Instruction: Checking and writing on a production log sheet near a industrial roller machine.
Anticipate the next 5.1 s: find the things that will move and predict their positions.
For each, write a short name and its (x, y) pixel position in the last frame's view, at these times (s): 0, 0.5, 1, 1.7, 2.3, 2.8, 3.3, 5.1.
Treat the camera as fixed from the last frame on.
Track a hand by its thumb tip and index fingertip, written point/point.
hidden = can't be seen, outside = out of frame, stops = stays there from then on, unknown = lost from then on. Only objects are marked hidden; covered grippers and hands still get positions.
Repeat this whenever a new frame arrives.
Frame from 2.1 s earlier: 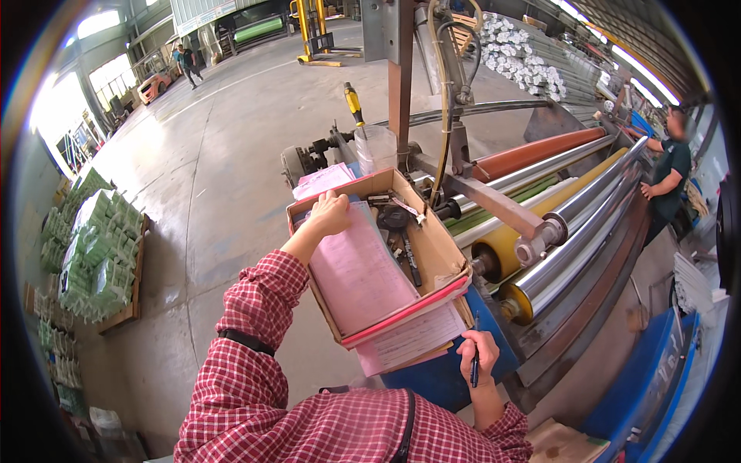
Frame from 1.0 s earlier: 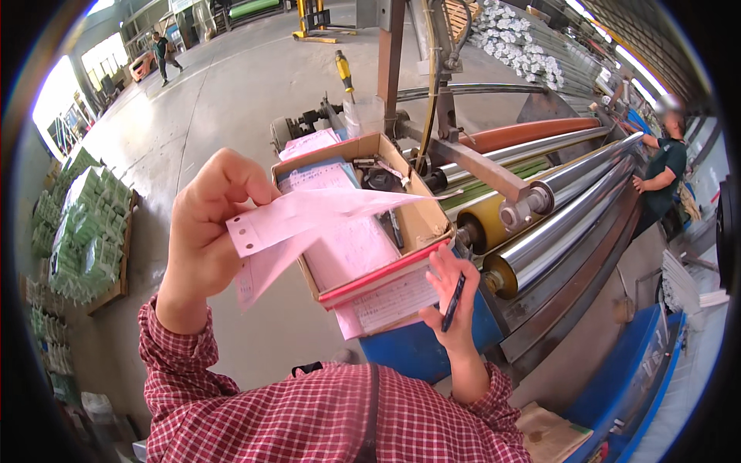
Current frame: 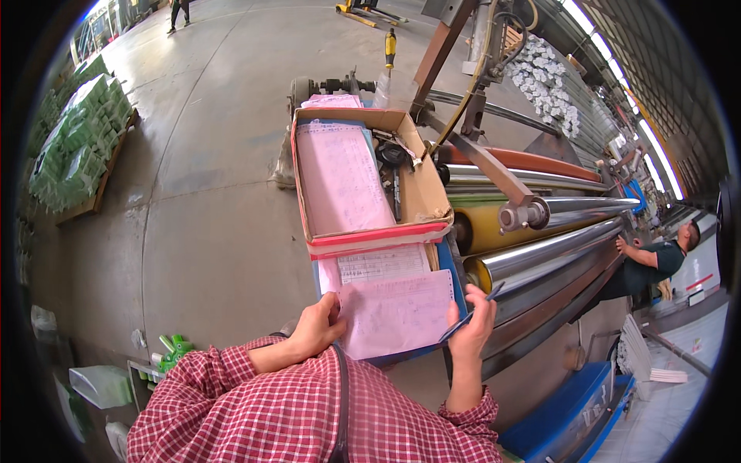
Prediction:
dark ballpoint pen: (472, 313) (426, 322) (405, 338) (442, 318) (350, 208) (313, 194) (314, 182) (300, 197)
single pink log sheet: (396, 314) (391, 315) (393, 316) (308, 199) (246, 78) (289, 62) (307, 66) (341, 99)
red-edged cardboard box: (369, 181) (369, 181) (369, 181) (369, 181) (359, 175) (365, 166) (366, 150) (365, 156)
left hand: (344, 323)/(334, 311) (345, 324)/(331, 307) (352, 328)/(336, 312) (242, 192)/(244, 188) (205, 91)/(210, 91) (257, 72)/(262, 73) (291, 79)/(295, 81) (319, 121)/(346, 102)
right hand: (452, 307)/(462, 297) (411, 319)/(403, 307) (384, 330)/(384, 325) (421, 292)/(426, 278) (331, 198)/(344, 191) (295, 191)/(316, 182) (308, 178)/(318, 185) (302, 189)/(308, 185)

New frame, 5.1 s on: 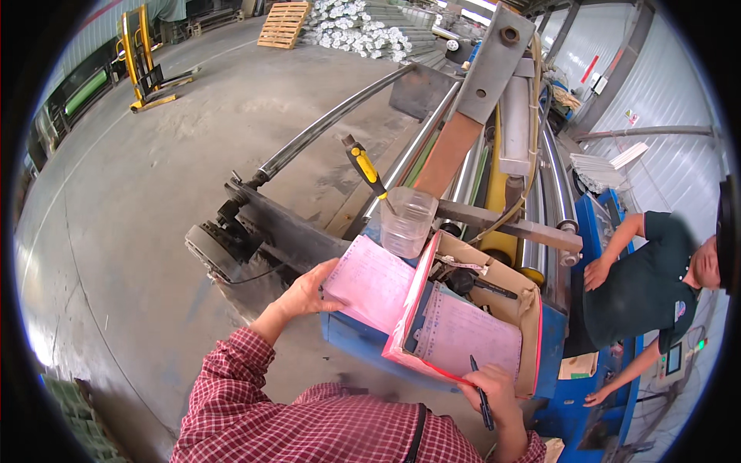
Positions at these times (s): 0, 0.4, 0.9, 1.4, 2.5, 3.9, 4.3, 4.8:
dark ballpoint pen: (482, 394) (478, 396) (532, 358) (512, 332) (507, 316) (511, 317) (511, 318) (522, 319)
red-edged cardboard box: (468, 318) (470, 319) (472, 320) (483, 333) stops
left hand: (342, 308)/(335, 259) (333, 300)/(328, 273) (287, 320)/(283, 300) (400, 396)/(403, 378) (414, 370)/(412, 356) (416, 372)/(409, 360) (413, 373)/(408, 362) (417, 374)/(415, 360)
right hand: (464, 387)/(468, 382) (460, 390)/(466, 387) (516, 342)/(518, 336) (502, 323)/(500, 317) (499, 311)/(498, 306) (503, 310)/(503, 307) stops

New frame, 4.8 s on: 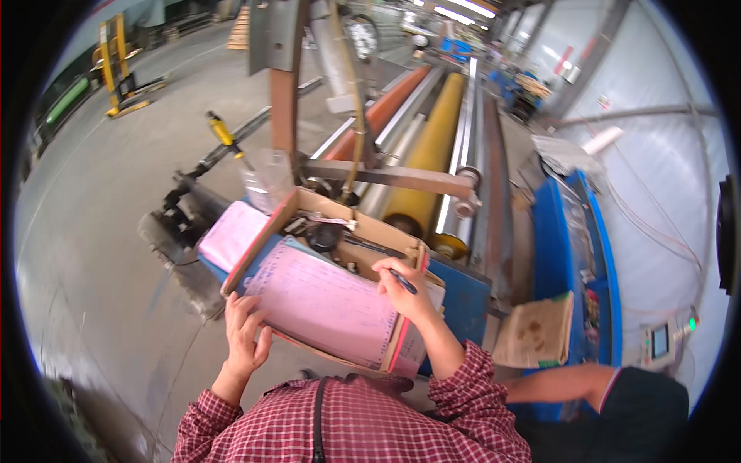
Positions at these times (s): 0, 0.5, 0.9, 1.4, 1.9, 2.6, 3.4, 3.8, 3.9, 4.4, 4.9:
dark ballpoint pen: (401, 280) (356, 299) (358, 298) (382, 288) (387, 288) hidden hidden hidden hidden hidden hidden
bunch of pink log sheets: (321, 306) (321, 306) (321, 306) (317, 292) (313, 292) (287, 231) (301, 245) (294, 236) (293, 237) (290, 236) (299, 254)
left hand: (267, 330)/(263, 314) (261, 328)/(261, 314) (259, 321)/(261, 312) (268, 279)/(266, 268) (250, 262)/(256, 268) (217, 252)/(226, 248) (229, 254)/(236, 252) (222, 251)/(232, 249) (219, 250)/(230, 249) (217, 249)/(227, 249) (223, 252)/(232, 253)
right hand: (378, 272)/(375, 271) (344, 307)/(349, 275) (352, 293)/(350, 277) (368, 276)/(368, 267) (369, 272)/(380, 256) (375, 264)/(391, 270) (348, 298)/(349, 262) (355, 281)/(354, 262) (355, 278)/(353, 261) (358, 277)/(355, 264) (360, 274)/(359, 265)

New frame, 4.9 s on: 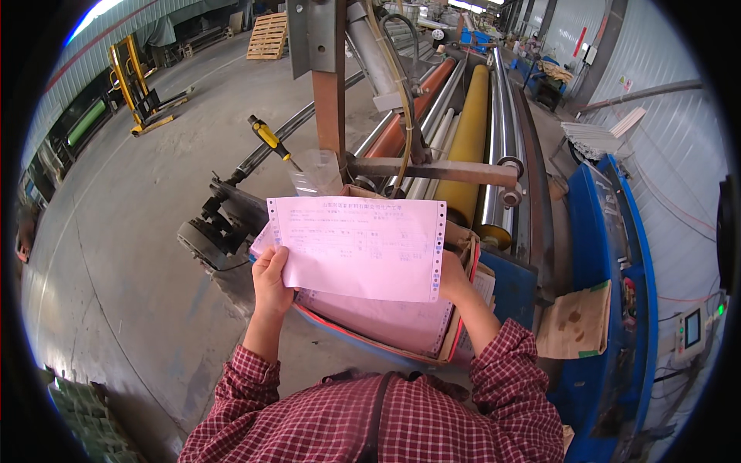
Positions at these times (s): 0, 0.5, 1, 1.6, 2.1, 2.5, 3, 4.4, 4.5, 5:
bunch of pink log sheets: (359, 248) (348, 227) (353, 279) (371, 286) (381, 286) (371, 249) (348, 218) (343, 209) stops
left hand: (281, 247)/(291, 248) (276, 244)/(285, 242) (322, 268)/(326, 259) (338, 279)/(337, 270) (317, 269)/(314, 249) (304, 253)/(312, 248) (282, 244)/(290, 243) stops
right hand: (418, 266)/(416, 257) (418, 262)/(417, 258) (416, 255)/(411, 254) (389, 249)/(398, 258) (422, 273)/(407, 263) (449, 231)/(442, 217) (412, 284)/(418, 261) (419, 274)/(421, 272) stops

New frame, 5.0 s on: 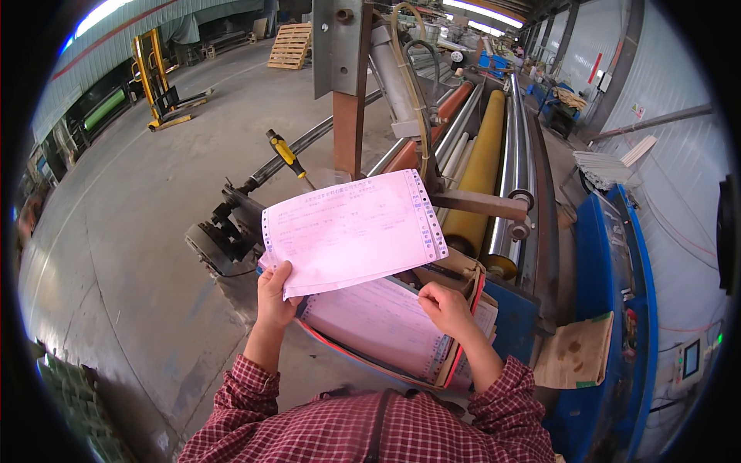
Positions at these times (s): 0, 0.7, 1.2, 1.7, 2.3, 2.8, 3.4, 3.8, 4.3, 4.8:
bunch of pink log sheets: (352, 234) (351, 231) (352, 232) (387, 306) (366, 324) (373, 358) (365, 367) (365, 371) (392, 314) (393, 305)
left hand: (285, 261)/(296, 259) (284, 261)/(295, 258) (285, 261)/(295, 257) (327, 284)/(325, 292) (319, 305)/(315, 259) (304, 335)/(311, 331) (293, 319)/(299, 325) (289, 317)/(296, 322) (344, 281)/(342, 274) (352, 277)/(356, 260)
right hand: (422, 300)/(424, 298) (422, 299)/(423, 297) (423, 298)/(423, 295) (425, 293)/(425, 292) (417, 332)/(407, 318) (415, 288)/(420, 279) (409, 305)/(417, 291) (408, 306)/(416, 290) (420, 291)/(419, 288) (455, 264)/(441, 265)

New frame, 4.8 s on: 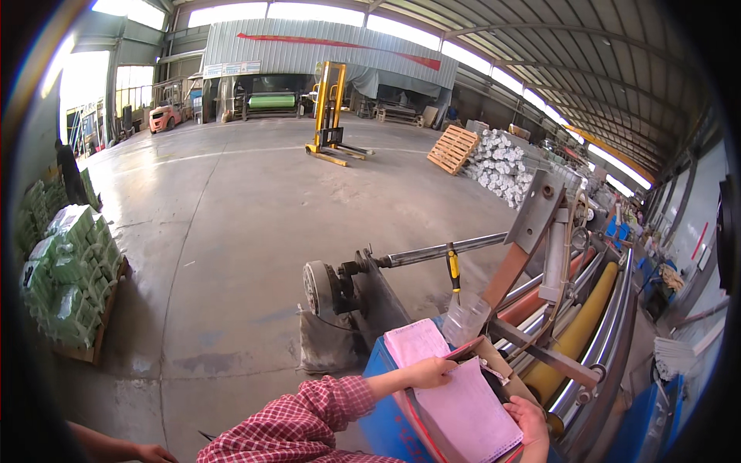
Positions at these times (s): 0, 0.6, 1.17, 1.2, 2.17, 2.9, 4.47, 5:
bunch of pink log sheets: (465, 413) (454, 415) (451, 413) (451, 413) (451, 413) (451, 413) (455, 418) (450, 420)
left hand: (448, 380)/(457, 368) (435, 366)/(436, 367) (427, 356)/(425, 362) (427, 356)/(425, 362) (441, 363)/(440, 366) (448, 363)/(446, 364) (430, 373)/(437, 366) (432, 373)/(438, 372)
right hand: (524, 403)/(513, 401) (474, 414)/(481, 407) (470, 413)/(477, 406) (469, 413)/(477, 406) (480, 420)/(487, 410) (489, 417)/(492, 408) (493, 411)/(495, 409) (487, 416)/(488, 412)

